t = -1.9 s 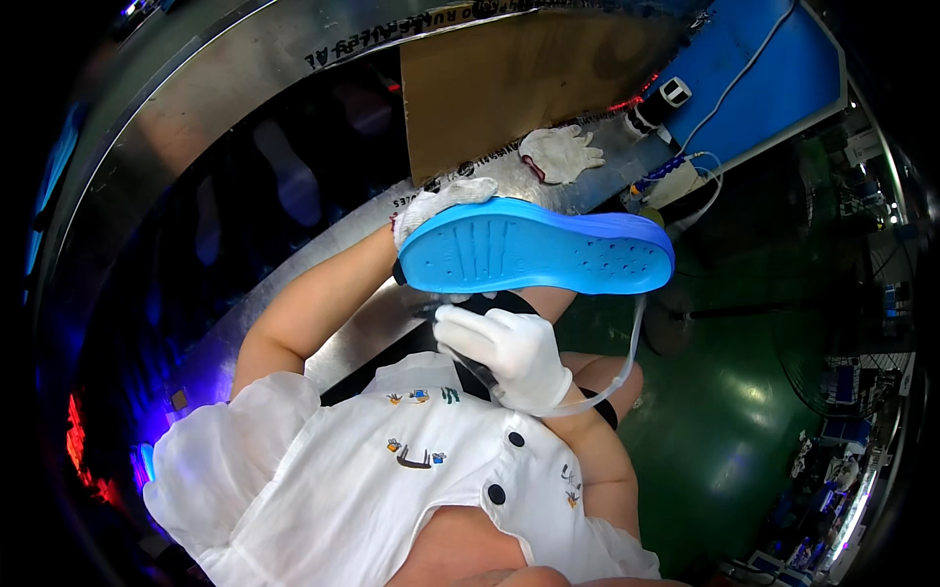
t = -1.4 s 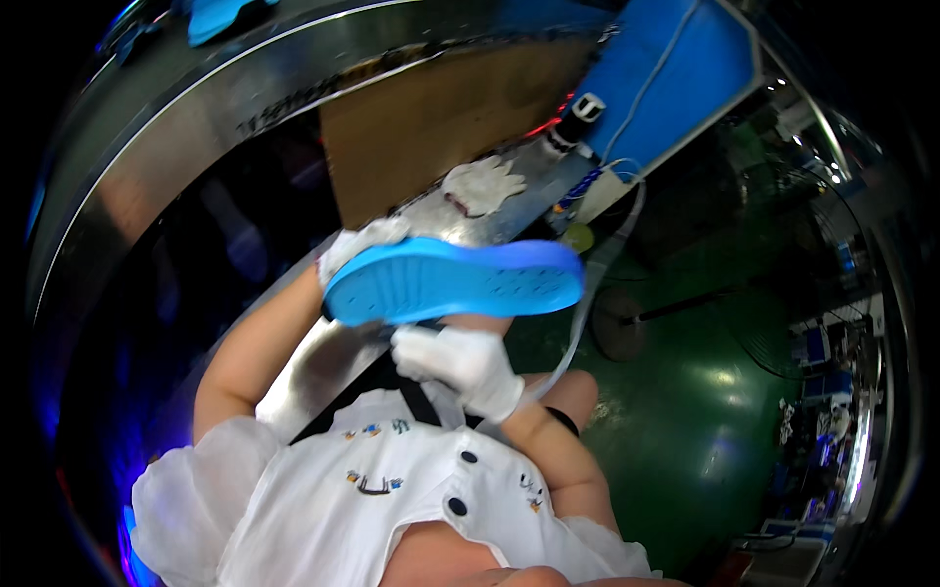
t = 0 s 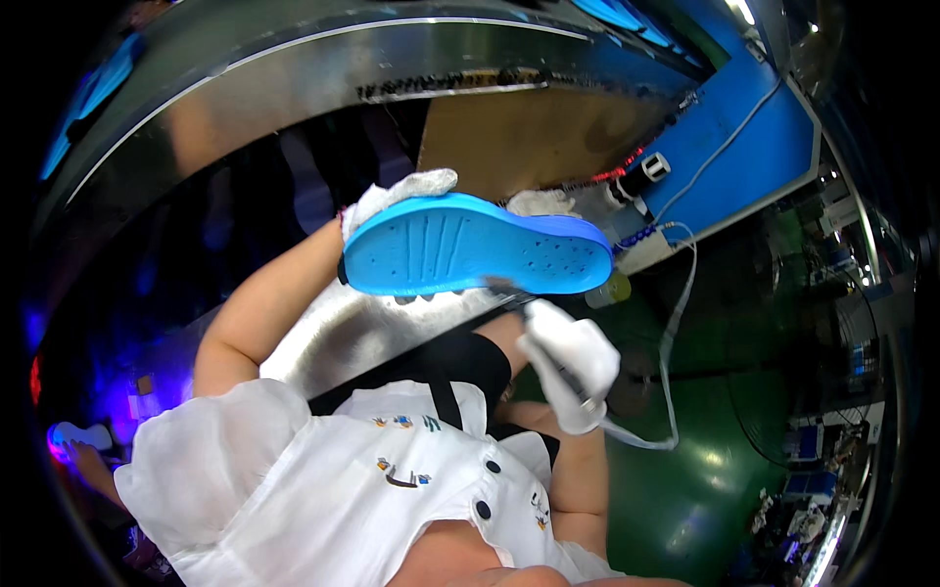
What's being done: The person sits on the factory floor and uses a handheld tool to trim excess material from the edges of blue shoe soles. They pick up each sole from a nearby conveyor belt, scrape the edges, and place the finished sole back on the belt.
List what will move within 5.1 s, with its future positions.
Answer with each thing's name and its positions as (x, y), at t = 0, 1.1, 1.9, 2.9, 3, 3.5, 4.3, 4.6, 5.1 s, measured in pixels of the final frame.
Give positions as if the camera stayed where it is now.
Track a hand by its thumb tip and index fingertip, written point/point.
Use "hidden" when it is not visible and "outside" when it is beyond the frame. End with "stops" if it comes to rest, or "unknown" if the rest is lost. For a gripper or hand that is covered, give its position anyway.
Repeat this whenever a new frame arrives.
black brush tool with tube: (546, 349) (517, 334) (522, 287) (495, 322) (531, 296) (501, 310) (464, 330) (459, 342) (491, 334)
blue shoe sole: (473, 247) outside stops
blue shoe sole: hidden hidden (458, 271) (498, 264) (495, 261) (471, 232) (504, 288) (506, 293) (499, 273)
right hand: (522, 347)/(527, 329) (493, 333)/(505, 316) (520, 285)/(523, 282) (488, 307)/(497, 296) (509, 294)/(515, 282) (470, 308)/(482, 293) (447, 337)/(452, 317) (447, 350)/(449, 328) (483, 339)/(485, 321)

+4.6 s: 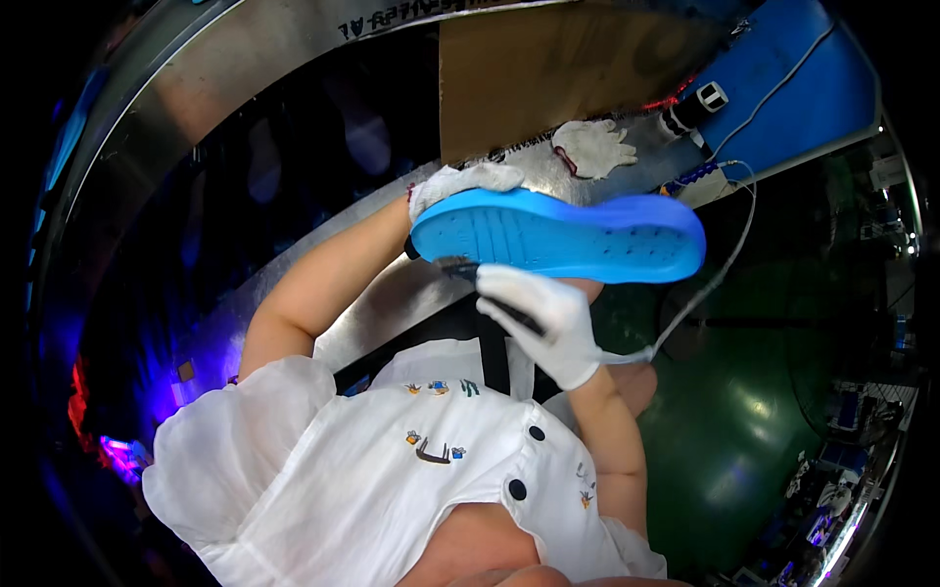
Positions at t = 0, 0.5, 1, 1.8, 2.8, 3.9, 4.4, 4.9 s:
black brush tool with tube: (502, 301) (538, 292) (571, 282) (591, 317) (618, 270) (592, 238) (510, 298) (497, 318)
blue shoe sole: (555, 238) (548, 214) (533, 190) (401, 133) hidden hidden hidden hidden
blue shoe sole: hidden hidden hidden hidden (115, 108) (548, 222) (533, 202) (540, 190)
left hand: (508, 175)/(525, 199) (517, 155)/(531, 177) (503, 129)/(504, 157) (299, 130)/(434, 135) (267, 245)/(236, 238) (483, 221)/(549, 249) (441, 224)/(517, 224) (444, 199)/(542, 216)
right hand: (489, 309)/(490, 285) (529, 298)/(530, 278) (573, 293)/(561, 268) (555, 325)/(582, 301) (615, 270)/(617, 251) (579, 231)/(589, 227) (503, 289)/(512, 273) (492, 306)/(498, 299)

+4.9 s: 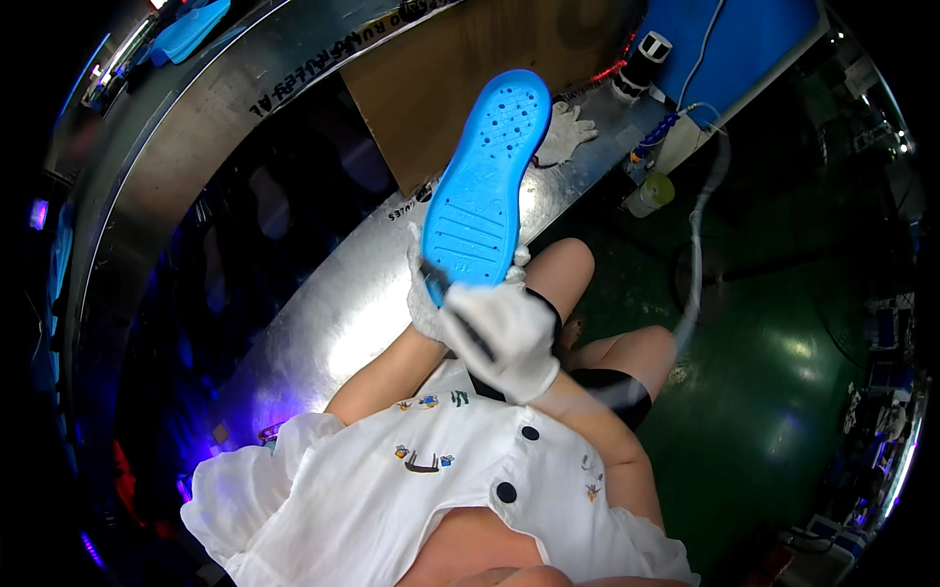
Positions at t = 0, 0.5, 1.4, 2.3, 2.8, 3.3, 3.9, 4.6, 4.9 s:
black brush tool with tube: (463, 320) (511, 265) (511, 313) (569, 256) (552, 334) (588, 265) (501, 294) (586, 264) (624, 265)
blue shoe sole: (485, 188) (483, 185) (531, 204) (486, 155) (354, 127) (123, 118) stops
blue shoe sole: hidden hidden hidden hidden hidden hidden hidden (85, 288) (384, 187)
left hand: (403, 220)/(500, 212) (391, 206)/(479, 192) (449, 136)/(488, 156) (381, 110)/(462, 154) (207, 214)/(377, 152) outside (67, 301)/(63, 303) (135, 307)/(121, 316) (459, 323)/(452, 316)
right hand: (457, 309)/(458, 301) (496, 267)/(503, 252) (508, 314)/(496, 298) (559, 260)/(552, 237) (513, 340)/(537, 320) (571, 272)/(581, 245) (476, 302)/(483, 275) (573, 262)/(571, 244) (615, 263)/(619, 250)

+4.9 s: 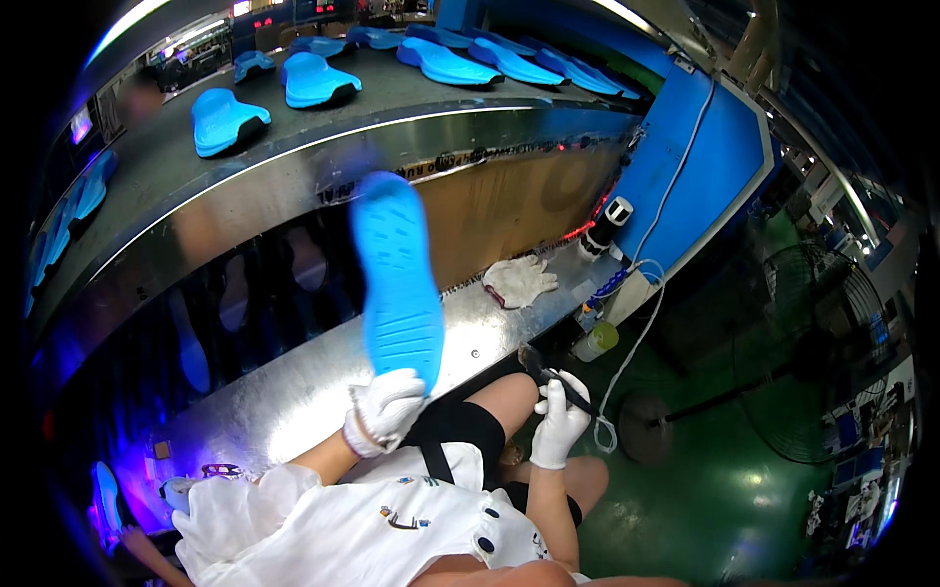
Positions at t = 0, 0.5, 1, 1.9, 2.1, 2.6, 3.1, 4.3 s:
black brush tool with tube: (561, 384) (478, 331) (486, 341) (450, 391) (484, 376) (435, 421) (444, 442) (508, 387)
blue shoe sole: (398, 283) (441, 332) (470, 333) (462, 314) (462, 306) (482, 345) (485, 361) (480, 323)
left hand: (419, 411)/(416, 401) (384, 333)/(430, 345) (420, 337)/(477, 364) (409, 312)/(466, 314) (405, 301)/(466, 309) (429, 298)/(478, 324) (426, 307)/(441, 323) (403, 299)/(476, 329)
right hand: (554, 382)/(559, 373) (464, 327)/(474, 348) (477, 347)/(486, 341) (439, 389)/(447, 379) (465, 373)/(472, 360) (427, 426)/(421, 411) (445, 438)/(433, 423) (487, 379)/(496, 364)

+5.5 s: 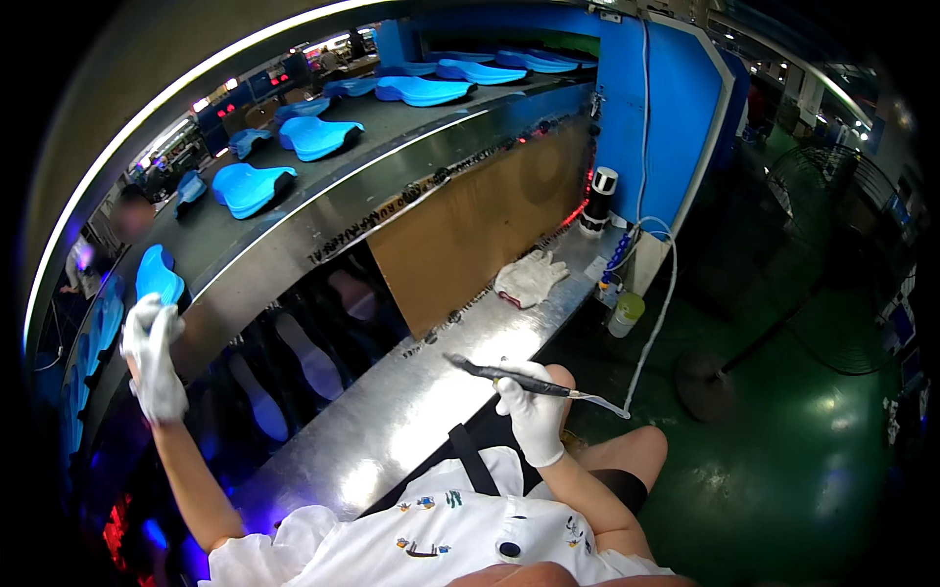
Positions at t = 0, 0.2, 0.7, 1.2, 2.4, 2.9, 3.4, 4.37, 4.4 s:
black brush tool with tube: (514, 379) (529, 373) (493, 346) (499, 359) (494, 382) (457, 436) (481, 450) (494, 432) (499, 432)
blue shoe sole: (157, 282) (232, 308) (449, 356) (460, 351) (447, 322) (486, 356) (479, 371) (445, 349) (448, 348)
left hand: (166, 309)/(166, 319) (312, 406)/(300, 415) (421, 386)/(429, 381) (416, 371)/(479, 371) (392, 349)/(462, 340) (393, 320)/(458, 332) (435, 326)/(448, 336) (401, 311)/(421, 332) (397, 310)/(419, 329)
right hand: (502, 381)/(503, 367) (519, 374)/(521, 363) (485, 344)/(488, 348) (481, 360)/(484, 353) (475, 381)/(481, 367) (443, 444)/(439, 430) (468, 448)/(454, 433) (505, 429)/(486, 414) (504, 433)/(485, 419)

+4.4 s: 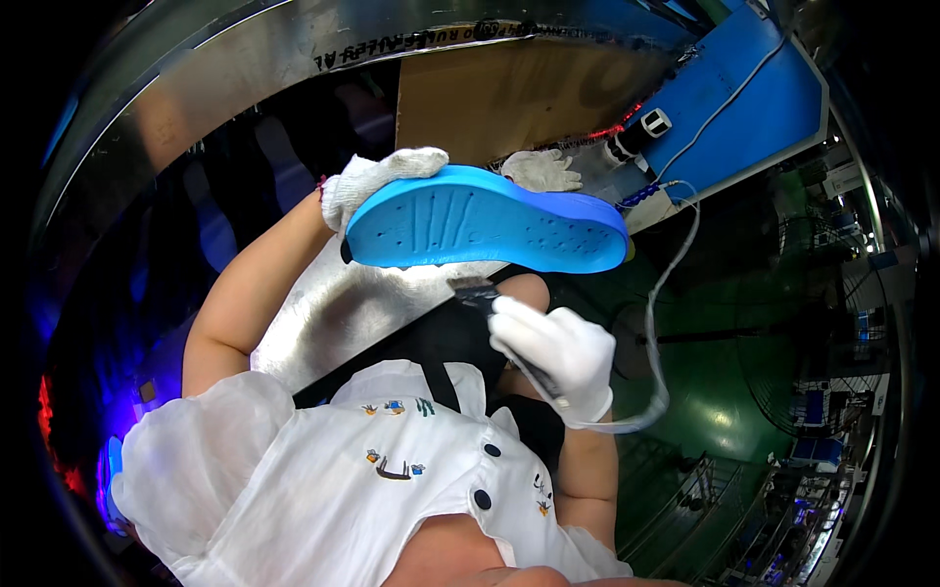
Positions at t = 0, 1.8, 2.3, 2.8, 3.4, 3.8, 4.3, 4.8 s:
black brush tool with tube: (511, 342) (485, 278) (549, 269) (548, 245) (500, 285) (571, 270) (463, 321) (490, 317)
blue shoe sole: (486, 223) outside stops
blue shoe sole: hidden hidden (392, 163) (430, 212) (484, 207) (511, 223) (500, 203) (504, 208)
right hand: (512, 342)/(505, 323) (471, 287)/(479, 272) (538, 267)/(536, 262) (537, 241)/(536, 238) (490, 277)/(499, 270) (538, 253)/(549, 240) (468, 311)/(473, 298) (477, 315)/(484, 298)

